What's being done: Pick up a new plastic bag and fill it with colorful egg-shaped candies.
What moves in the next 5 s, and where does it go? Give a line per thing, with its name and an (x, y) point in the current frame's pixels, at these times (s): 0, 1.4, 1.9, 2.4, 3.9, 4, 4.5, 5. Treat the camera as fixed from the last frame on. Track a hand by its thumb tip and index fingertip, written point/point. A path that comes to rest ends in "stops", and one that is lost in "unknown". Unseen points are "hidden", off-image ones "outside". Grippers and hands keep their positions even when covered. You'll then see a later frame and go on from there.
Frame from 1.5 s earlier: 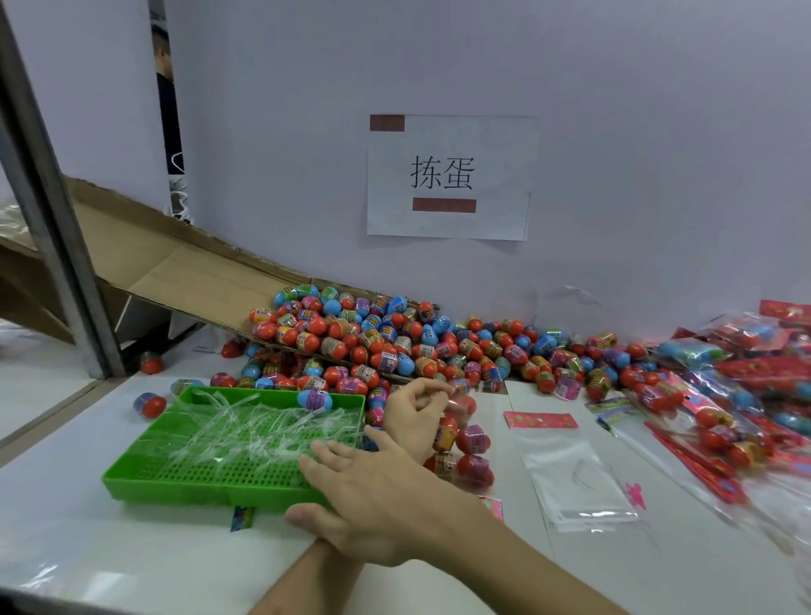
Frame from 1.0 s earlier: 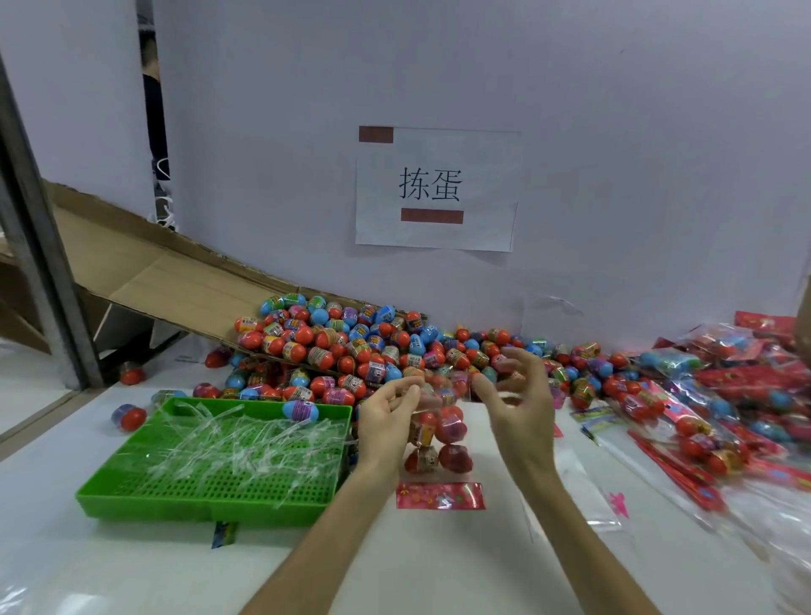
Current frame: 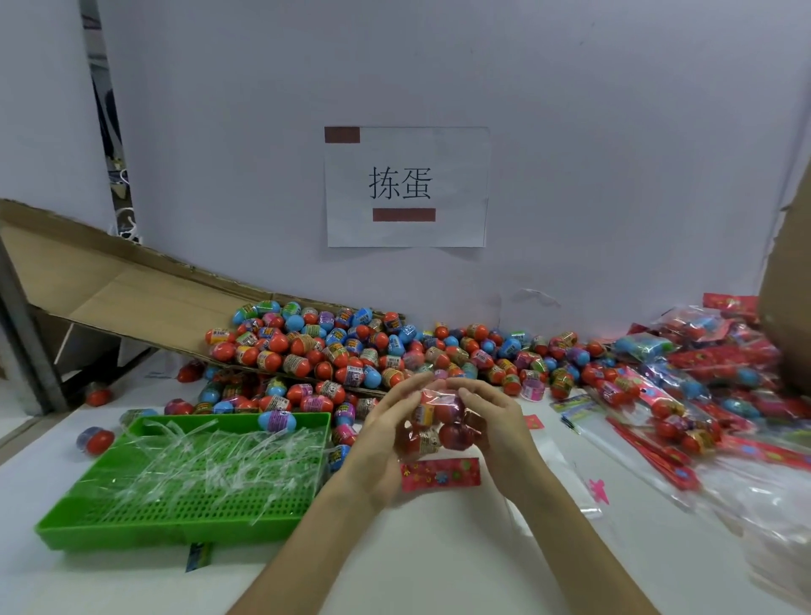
clear bag of egg candies with red header: (440, 429) (447, 435) (445, 433) (451, 433) (423, 412) (412, 414) (414, 415) (424, 414)
left hand: (422, 392)/(433, 376) (416, 405)/(414, 420) (415, 400)/(416, 416) (432, 448)/(423, 420) (420, 400)/(406, 394) (407, 393)/(405, 377) (400, 390)/(403, 382) (410, 409)/(416, 379)
right hand: (458, 389)/(442, 384) (466, 396)/(475, 408) (468, 395)/(476, 408) (471, 399)/(478, 411) (453, 390)/(452, 351) (419, 415)/(415, 367) (408, 424)/(417, 386) (421, 426)/(429, 403)

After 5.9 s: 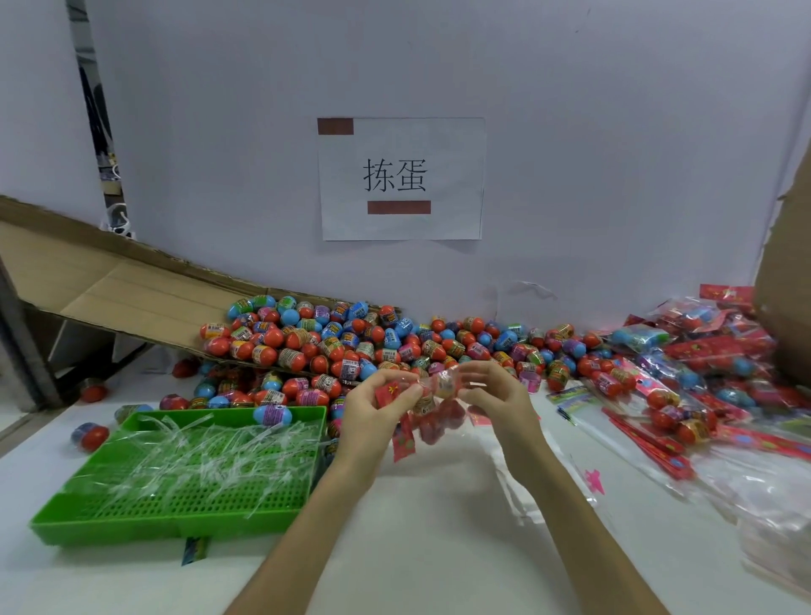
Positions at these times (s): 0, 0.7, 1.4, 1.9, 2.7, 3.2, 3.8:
clear bag of egg candies with red header: (427, 410) (426, 422) (428, 438) (433, 447) (428, 443) (552, 255) hidden
left hand: (419, 387)/(418, 379) (404, 381)/(411, 387) (420, 392)/(424, 396) (422, 403)/(430, 405) (426, 394)/(427, 399) (366, 373)/(390, 379) (430, 415)/(442, 412)
right hand: (459, 389)/(453, 376) (448, 387)/(448, 390) (442, 387)/(442, 390) (447, 393)/(437, 391) (436, 394)/(434, 402) (581, 294)/(559, 293) (503, 424)/(495, 403)

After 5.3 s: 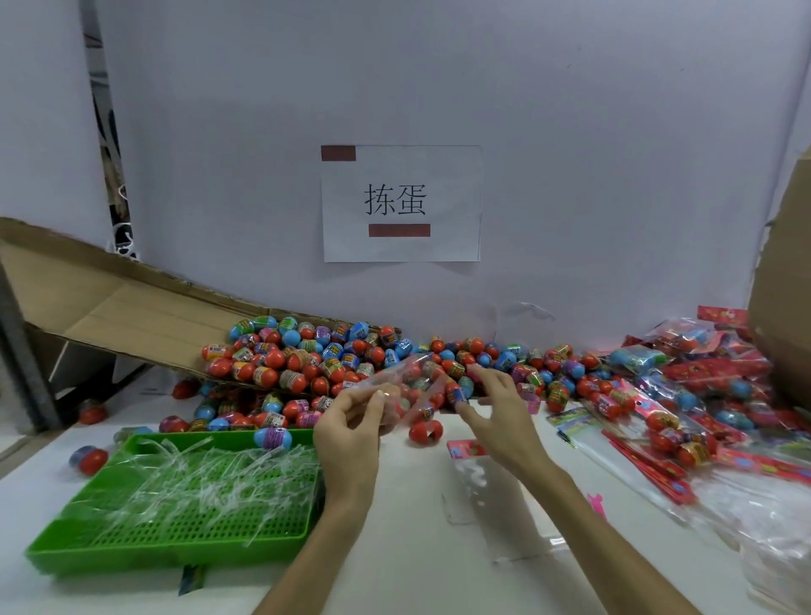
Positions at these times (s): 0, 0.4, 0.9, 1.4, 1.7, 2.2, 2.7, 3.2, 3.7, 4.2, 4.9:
clear bag with red dotted header: (393, 391) (355, 403) (346, 399) (353, 385) (355, 387) (381, 396) (384, 397) (364, 385) (375, 389) (360, 391) (412, 388)
handful of colorful egg candies: hidden hidden (420, 400) (464, 370) (470, 366) (472, 368) (456, 378) (443, 382) (438, 387) (437, 389) (476, 384)
left hand: (376, 393)/(382, 389) (366, 387)/(365, 392) (363, 387)/(363, 396) (353, 380)/(366, 380) (356, 387)/(379, 386) (390, 395)/(403, 389) (406, 398)/(409, 383) (396, 398)/(398, 383) (400, 399)/(402, 386) (384, 396)/(390, 384) (386, 404)/(411, 385)
right hand: (454, 398)/(466, 360) (409, 410)/(422, 385) (412, 407)/(413, 395) (475, 355)/(447, 365) (492, 357)/(453, 359) (487, 358)/(445, 362) (475, 366)/(434, 367) (452, 366)/(425, 375) (448, 373)/(425, 373) (447, 374)/(428, 377) (484, 365)/(460, 376)

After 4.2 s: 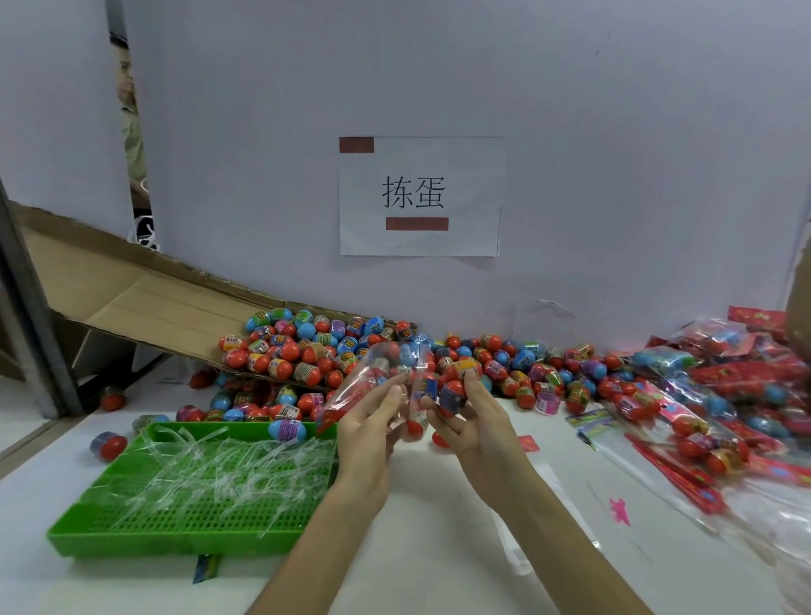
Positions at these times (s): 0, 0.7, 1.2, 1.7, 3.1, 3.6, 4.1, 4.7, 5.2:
clear bag with red dotted header: (378, 384) (431, 382) (507, 505) (506, 520) (435, 544) (439, 537) (439, 525) (438, 511) (428, 536)
handful of colorful egg candies: (454, 385) (494, 382) (525, 378) (496, 402) (482, 432) (478, 434) (484, 449) (476, 468) (474, 482)
left hand: (400, 391)/(406, 379) (402, 400)/(428, 380) (416, 449)/(460, 411) (448, 428)/(456, 468) (461, 475)/(451, 471) (457, 464)/(456, 468) (460, 463)/(463, 469) (453, 446)/(451, 451) (456, 450)/(450, 460)
right hand: (465, 370)/(444, 373) (503, 362)/(477, 372) (527, 362)/(512, 360) (485, 387)/(476, 386) (470, 410)/(458, 428) (465, 419)/(458, 428) (458, 434)/(464, 431) (461, 448)/(448, 451) (460, 466)/(453, 476)

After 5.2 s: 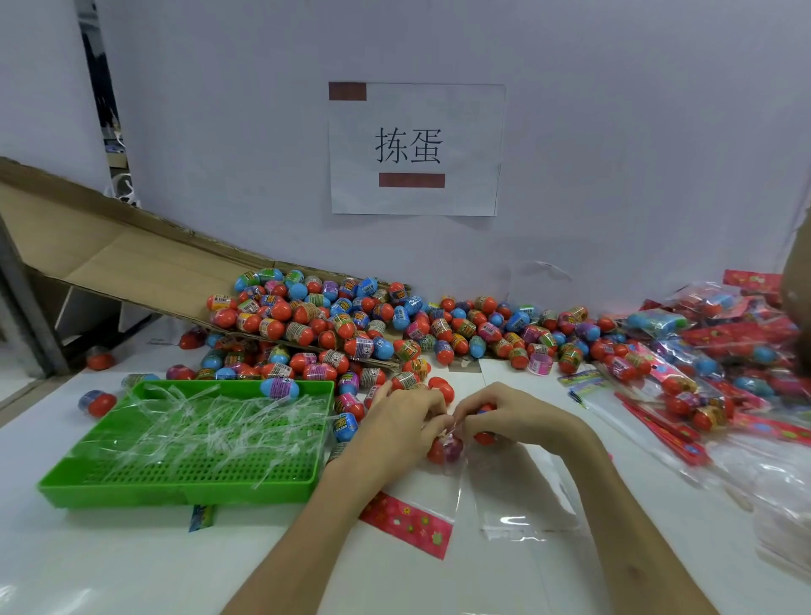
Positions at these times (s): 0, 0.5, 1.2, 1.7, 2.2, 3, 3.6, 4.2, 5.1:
clear bag with red dotted header: (421, 488) (445, 480) (447, 483) (440, 426) (386, 354) (365, 357) (395, 350) (434, 358) (435, 389)
handful of colorful egg candies: (466, 437) (452, 419) (445, 461) (448, 402) (386, 357) (367, 354) (389, 356) (427, 371) (432, 384)
red egg candy: hidden hidden hidden hidden (417, 439) (467, 387) (508, 344) (496, 341) (461, 347)
left hand: (449, 408)/(443, 417) (455, 405)/(450, 409) (454, 403)/(450, 406) (449, 364)/(437, 370) (381, 332)/(374, 322) (357, 328)/(354, 328) (407, 343)/(390, 323) (451, 375)/(428, 337) (464, 386)/(450, 356)
right hand: (452, 423)/(446, 431) (459, 382)/(452, 378) (435, 407)/(438, 433) (453, 367)/(446, 364) (394, 402)/(392, 371) (393, 409)/(394, 370) (490, 331)/(494, 308) (474, 326)/(483, 298) (471, 320)/(460, 324)

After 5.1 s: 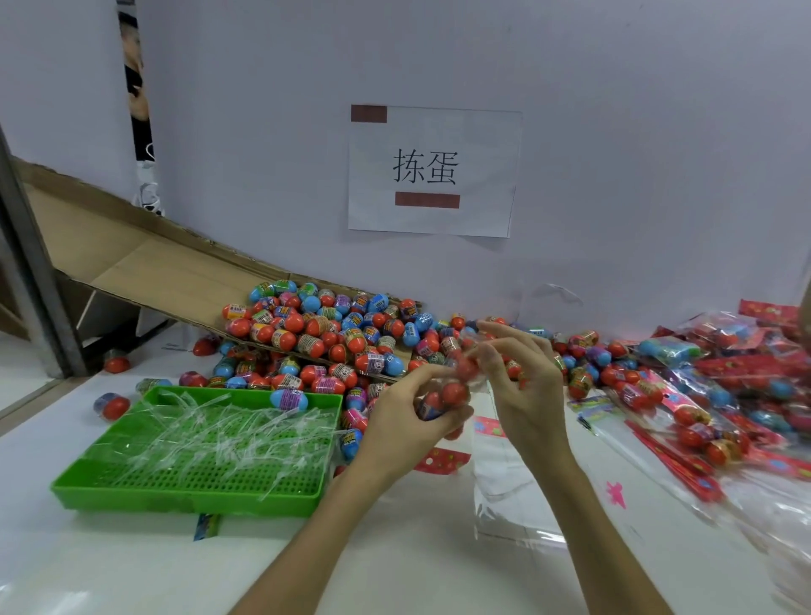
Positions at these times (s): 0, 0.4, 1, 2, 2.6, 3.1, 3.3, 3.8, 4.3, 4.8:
clear bag with red dotted header: (444, 408) (445, 415) (443, 413) (439, 399) (439, 422) (467, 404) (460, 403) (449, 400) (461, 421) (448, 416)
handful of colorful egg candies: (441, 403) (440, 406) (438, 405) (430, 395) (433, 419) (461, 397) (454, 397) (441, 392) (455, 415) (443, 414)
left hand: (473, 407)/(460, 376) (463, 388)/(459, 381) (458, 388)/(452, 377) (450, 393)/(440, 371) (444, 371)/(442, 382) (475, 413)/(467, 395) (471, 421)/(465, 396) (454, 422)/(452, 393) (461, 388)/(456, 381) (447, 377)/(449, 377)
right hand: (482, 342)/(471, 345) (493, 344)/(460, 355) (473, 365)/(464, 368) (454, 368)/(465, 351) (444, 366)/(441, 368) (483, 349)/(478, 361) (474, 351)/(465, 365) (446, 368)/(445, 363) (462, 366)/(464, 371) (452, 368)/(458, 368)

